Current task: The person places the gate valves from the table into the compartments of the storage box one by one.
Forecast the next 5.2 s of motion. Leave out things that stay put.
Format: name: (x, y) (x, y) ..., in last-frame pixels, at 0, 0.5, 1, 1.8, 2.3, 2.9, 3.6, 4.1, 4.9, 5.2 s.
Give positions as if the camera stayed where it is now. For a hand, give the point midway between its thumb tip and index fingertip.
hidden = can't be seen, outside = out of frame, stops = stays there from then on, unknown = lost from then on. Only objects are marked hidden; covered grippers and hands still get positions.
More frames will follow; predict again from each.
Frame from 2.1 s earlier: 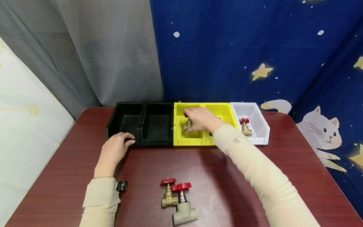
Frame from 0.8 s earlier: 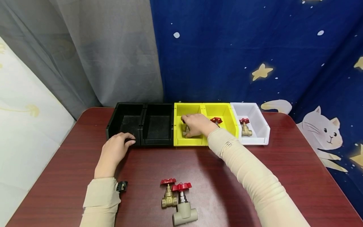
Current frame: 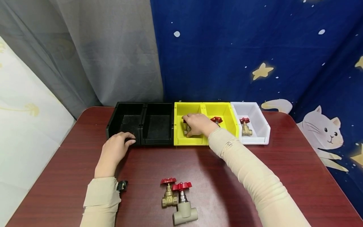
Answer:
right hand: (181, 127) (179, 123) (179, 123) (179, 134) (188, 136) (197, 136) (213, 129) (228, 127) (247, 129) (247, 132)

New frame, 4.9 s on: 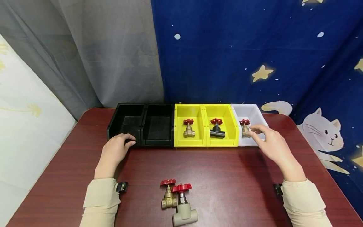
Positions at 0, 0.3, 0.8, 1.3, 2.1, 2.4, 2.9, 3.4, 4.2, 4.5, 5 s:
right hand: (246, 130) (247, 134) (244, 139) (244, 142) stops

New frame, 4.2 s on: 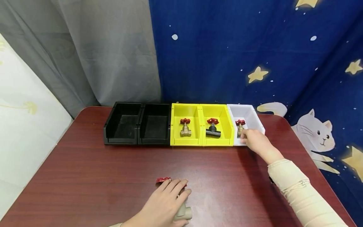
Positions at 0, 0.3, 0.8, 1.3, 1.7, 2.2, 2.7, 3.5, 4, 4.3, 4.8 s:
gray plastic gate valve with red handwheel: (179, 204) (179, 205) (179, 205) (182, 206) (179, 195) (176, 181) (170, 167) (163, 154) (159, 147) (157, 143) (155, 133)
left hand: (186, 207) (184, 208) (184, 206) (189, 206) (183, 196) (180, 182) (173, 167) (166, 154) (161, 146) (159, 143) (156, 132)

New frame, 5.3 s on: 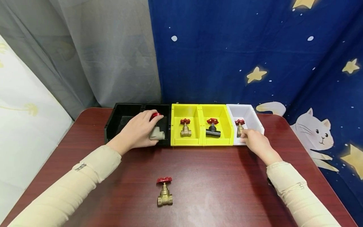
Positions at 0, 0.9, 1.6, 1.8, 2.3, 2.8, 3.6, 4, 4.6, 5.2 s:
left hand: (157, 128) (159, 123) (160, 124) (160, 126) (158, 121) (160, 127) (166, 151) (170, 170) (174, 189) (172, 198)

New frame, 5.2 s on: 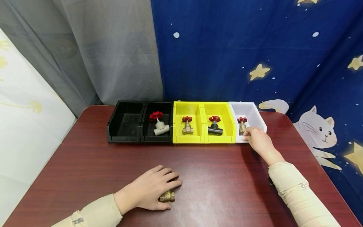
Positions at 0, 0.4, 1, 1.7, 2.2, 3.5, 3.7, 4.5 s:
brass gate valve with red handwheel: (167, 190) (167, 189) (168, 189) (164, 185) (155, 174) (132, 147) (129, 143) (125, 126)
left hand: (174, 195) (172, 194) (168, 194) (165, 187) (155, 175) (133, 147) (130, 143) (126, 128)

